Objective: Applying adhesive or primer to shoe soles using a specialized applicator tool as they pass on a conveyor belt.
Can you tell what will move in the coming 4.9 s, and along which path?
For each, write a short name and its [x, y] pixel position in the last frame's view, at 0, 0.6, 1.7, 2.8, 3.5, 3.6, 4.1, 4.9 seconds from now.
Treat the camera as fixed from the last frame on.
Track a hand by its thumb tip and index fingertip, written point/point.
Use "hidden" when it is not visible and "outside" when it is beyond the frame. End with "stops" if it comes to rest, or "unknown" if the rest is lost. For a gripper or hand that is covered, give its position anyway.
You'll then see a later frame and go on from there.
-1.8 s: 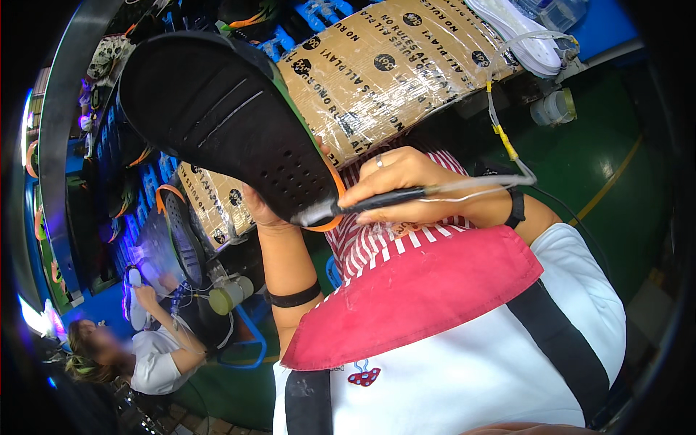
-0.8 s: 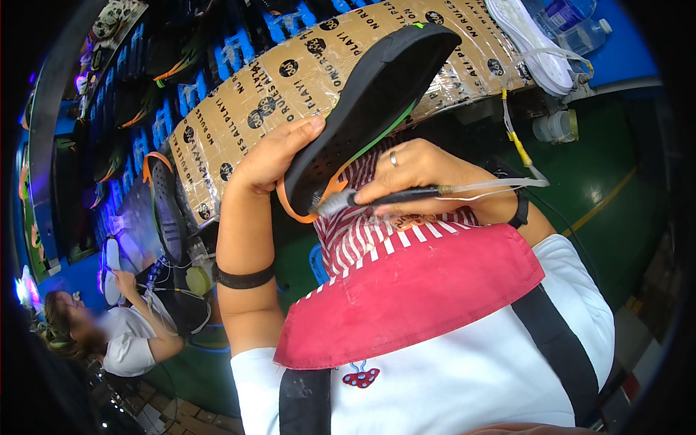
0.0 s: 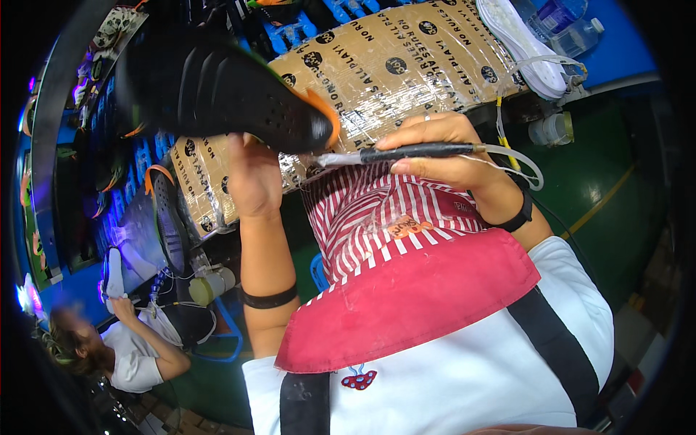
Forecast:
black shoe sole with orange and green trim: [228, 96] [309, 165] hidden hidden hidden hidden hidden [278, 133]
black adhesive applicator brush with tube: [400, 153] [404, 130] [320, 140] [309, 148] [344, 135] [339, 145] [344, 143] [336, 174]
left hand: [235, 141]/[247, 109] [271, 181]/[318, 149] unknown
right hand: [396, 171]/[381, 148] [391, 139]/[381, 122] [317, 128]/[314, 110] [298, 146]/[302, 124] [329, 142]/[329, 124] [327, 151]/[328, 133] [331, 145]/[332, 124] [324, 186]/[319, 168]

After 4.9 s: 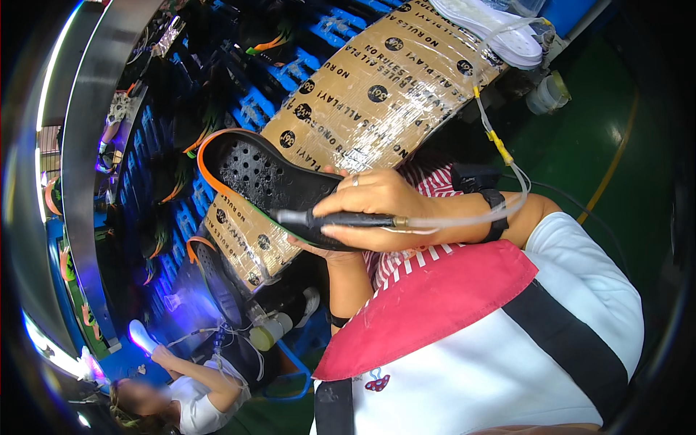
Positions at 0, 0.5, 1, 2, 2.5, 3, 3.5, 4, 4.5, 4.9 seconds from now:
black shoe sole with orange and green trim: [291, 190] [289, 190] [273, 194] [240, 204] [281, 173] [340, 175] [352, 201] [344, 205] [332, 211] [326, 211]
black adhesive applicator brush with tube: [343, 220] [349, 207] [348, 234] [375, 246] [373, 242] [385, 252] [390, 248] [396, 243] [402, 233] [400, 215]
left hand: [290, 241]/[317, 177] [287, 242]/[314, 176] [283, 215]/[293, 176] [238, 259]/[259, 182] [242, 219]/[274, 171] [288, 182]/[312, 174] [319, 176]/[336, 180] [308, 182]/[324, 186] [294, 192]/[306, 190] [279, 201]/[297, 195]
right hand: [335, 233]/[327, 219] [333, 229]/[321, 213] [342, 249]/[330, 234] [370, 265]/[349, 251] [372, 258]/[354, 250] [387, 267]/[368, 264] [394, 263]/[373, 261] [403, 250]/[379, 250] [405, 239]/[386, 239] [405, 228]/[386, 225]

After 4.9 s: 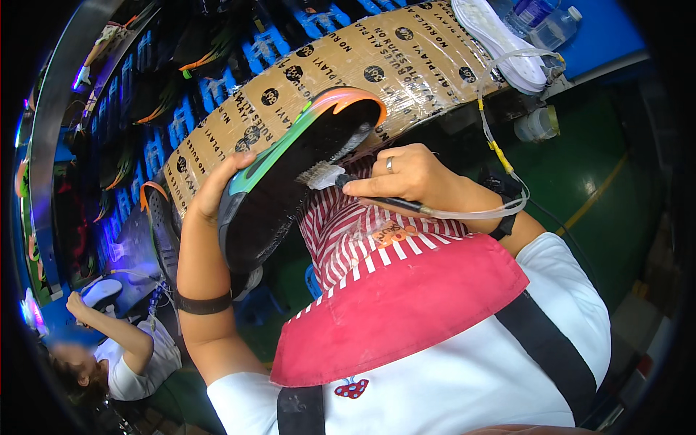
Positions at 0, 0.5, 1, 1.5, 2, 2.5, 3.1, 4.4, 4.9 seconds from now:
black shoe sole with orange and green trim: [294, 174] [324, 163] [333, 161] [300, 135] [292, 105] hidden hidden hidden hidden
black adhesive applicator brush with tube: [372, 192] [370, 151] [388, 130] [381, 149] [423, 104] [465, 101] [455, 91] [427, 113] [344, 131]
black shoe sole with orange and green trim: hidden hidden hidden hidden hidden hidden hidden [129, 85] [263, 129]
left hand: [248, 153]/[266, 153] [271, 156]/[308, 148] [283, 160]/[324, 149] [245, 144]/[284, 121] [228, 184]/[273, 121] unknown
right hand: [373, 207]/[355, 199] [355, 168]/[346, 158] [382, 133]/[376, 126] [367, 159]/[361, 139] [410, 110]/[405, 93] [454, 103]/[450, 90] [446, 93]/[441, 82] [424, 129]/[414, 101] [362, 152]/[331, 130]

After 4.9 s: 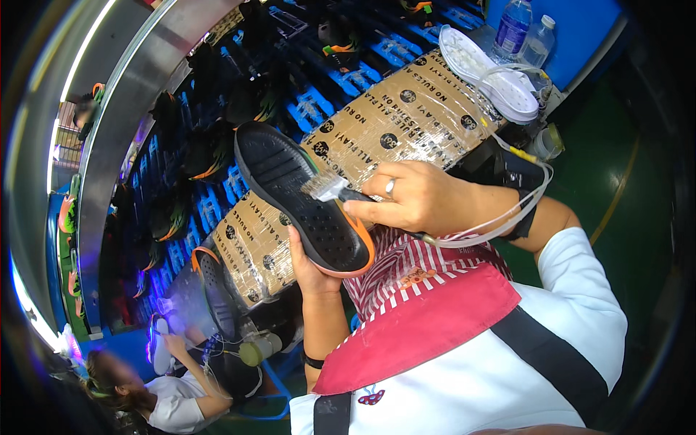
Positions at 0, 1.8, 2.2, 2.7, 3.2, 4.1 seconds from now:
black adhesive applicator brush with tube: [368, 204] [388, 194] [391, 192] [364, 212] [354, 227] [359, 259]
black shoe sole with orange and green trim: [302, 201] [296, 215] [303, 214] [331, 208] [330, 211] [309, 203]
left hand: [288, 229]/[313, 206] [288, 237]/[316, 211] [299, 237]/[336, 209] [326, 240]/[353, 206] [326, 249]/[354, 212] [311, 243]/[340, 214]
right hand: [384, 218]/[358, 206] [384, 207]/[369, 198] [384, 202]/[371, 195] [354, 218]/[349, 202] [346, 229]/[342, 214] [355, 265]/[348, 251]

